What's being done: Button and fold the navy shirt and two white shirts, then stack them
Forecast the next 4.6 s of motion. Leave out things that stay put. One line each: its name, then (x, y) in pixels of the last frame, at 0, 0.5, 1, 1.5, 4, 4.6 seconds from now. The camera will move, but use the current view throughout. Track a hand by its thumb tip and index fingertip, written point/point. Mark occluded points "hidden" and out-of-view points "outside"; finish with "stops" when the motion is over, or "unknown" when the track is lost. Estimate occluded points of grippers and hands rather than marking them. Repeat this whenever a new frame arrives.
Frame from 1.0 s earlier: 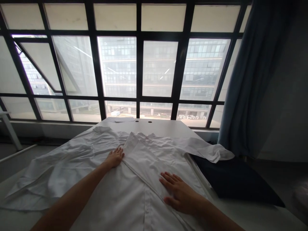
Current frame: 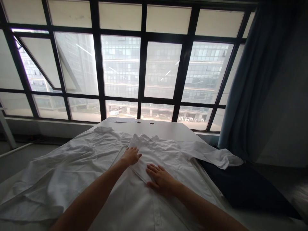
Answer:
white button-up shirt: (155, 176) (158, 170) (157, 185) (154, 185) (151, 202) (149, 207)
left hand: (141, 155)/(139, 151) (142, 140)/(138, 137) (145, 157)/(142, 150) (131, 162)/(129, 155) (125, 168)/(132, 174) (107, 226)/(123, 211)
right hand: (147, 184)/(145, 170) (147, 182)/(145, 167) (151, 193)/(148, 176) (151, 193)/(149, 176) (123, 219)/(121, 212) outside

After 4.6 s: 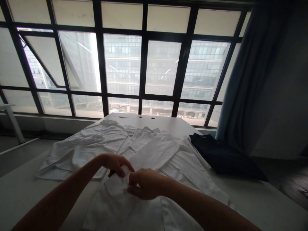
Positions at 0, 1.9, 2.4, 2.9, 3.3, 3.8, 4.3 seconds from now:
white button-up shirt: (153, 168) (153, 159) (153, 158) (152, 158) stops
right hand: (129, 190)/(131, 187) (177, 138)/(177, 139) (175, 138)/(177, 138) (165, 136)/(167, 133) (164, 135)/(165, 132) (164, 135)/(165, 133) (166, 135)/(167, 134)

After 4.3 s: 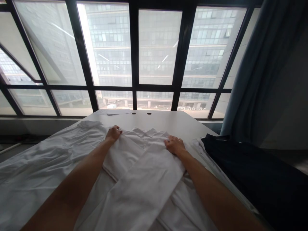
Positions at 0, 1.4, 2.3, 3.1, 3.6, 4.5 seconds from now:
white button-up shirt: (146, 178) (146, 175) (145, 213) (146, 188) (148, 194) (150, 187)
left hand: (121, 130)/(119, 128) (128, 141)/(124, 136) outside/(127, 204) (119, 210)/(126, 181) (71, 219)/(58, 225) unknown
right hand: (166, 140)/(167, 138) (163, 135)/(163, 134) (162, 196)/(161, 169) (164, 172)/(165, 158) (205, 186)/(209, 176) (219, 198)/(221, 200)

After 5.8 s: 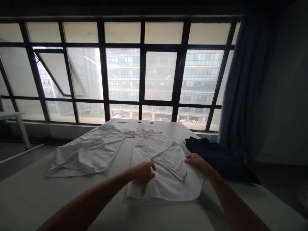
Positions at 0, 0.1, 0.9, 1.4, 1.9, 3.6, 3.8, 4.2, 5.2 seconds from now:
white button-up shirt: (160, 162) (159, 162) (147, 163) (150, 163) (143, 163) (143, 157) (143, 157) (144, 163) (149, 155)
left hand: (153, 176)/(155, 172) (151, 171)/(152, 172) (136, 184)/(143, 173) (144, 200)/(146, 193) (146, 199)/(155, 181) (145, 182)/(152, 177) (145, 185)/(153, 174) (145, 188)/(154, 172) (142, 186)/(149, 172)
right hand: (185, 162)/(184, 163) (183, 161)/(181, 159) (154, 175)/(149, 172) (157, 173)/(157, 160) (152, 171)/(147, 166) (133, 136)/(136, 133) (136, 139)/(138, 135) (145, 152)/(145, 148) (154, 167)/(153, 158)

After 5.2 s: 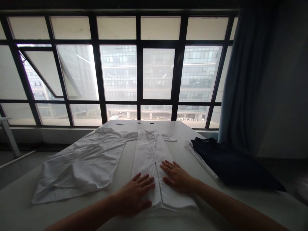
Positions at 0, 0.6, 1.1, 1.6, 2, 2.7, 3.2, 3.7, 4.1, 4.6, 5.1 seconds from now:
white button-up shirt: (155, 164) (157, 166) (157, 168) (158, 177) (147, 156) (146, 163) (146, 163) (146, 165) (146, 165) (146, 169) (148, 170)
left hand: (151, 207)/(157, 185) (144, 193)/(152, 181) (132, 184)/(142, 180) unknown
right hand: (162, 178)/(159, 166) (170, 188)/(162, 172) (180, 176)/(171, 166) (189, 185)/(181, 183) (159, 149)/(161, 151) (160, 150)/(162, 151) (168, 170)/(168, 163) (169, 176)/(168, 164) (168, 174)/(170, 167) (170, 187)/(168, 170) (162, 176)/(164, 159)

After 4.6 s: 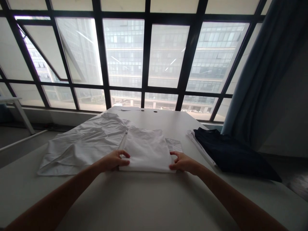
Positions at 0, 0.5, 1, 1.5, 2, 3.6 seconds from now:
white button-up shirt: (147, 151) (149, 153) (147, 153) (156, 161) (153, 156) (173, 153)
left hand: (131, 163)/(129, 158) (143, 162)/(141, 157) (141, 163)/(143, 154) (143, 152)/(146, 145) (161, 184)/(166, 169) (144, 165)/(145, 166)
right hand: (168, 168)/(168, 154) (162, 158)/(165, 144) (153, 168)/(154, 155) (154, 168)/(153, 161) (147, 148)/(146, 140) (187, 135)/(187, 135)

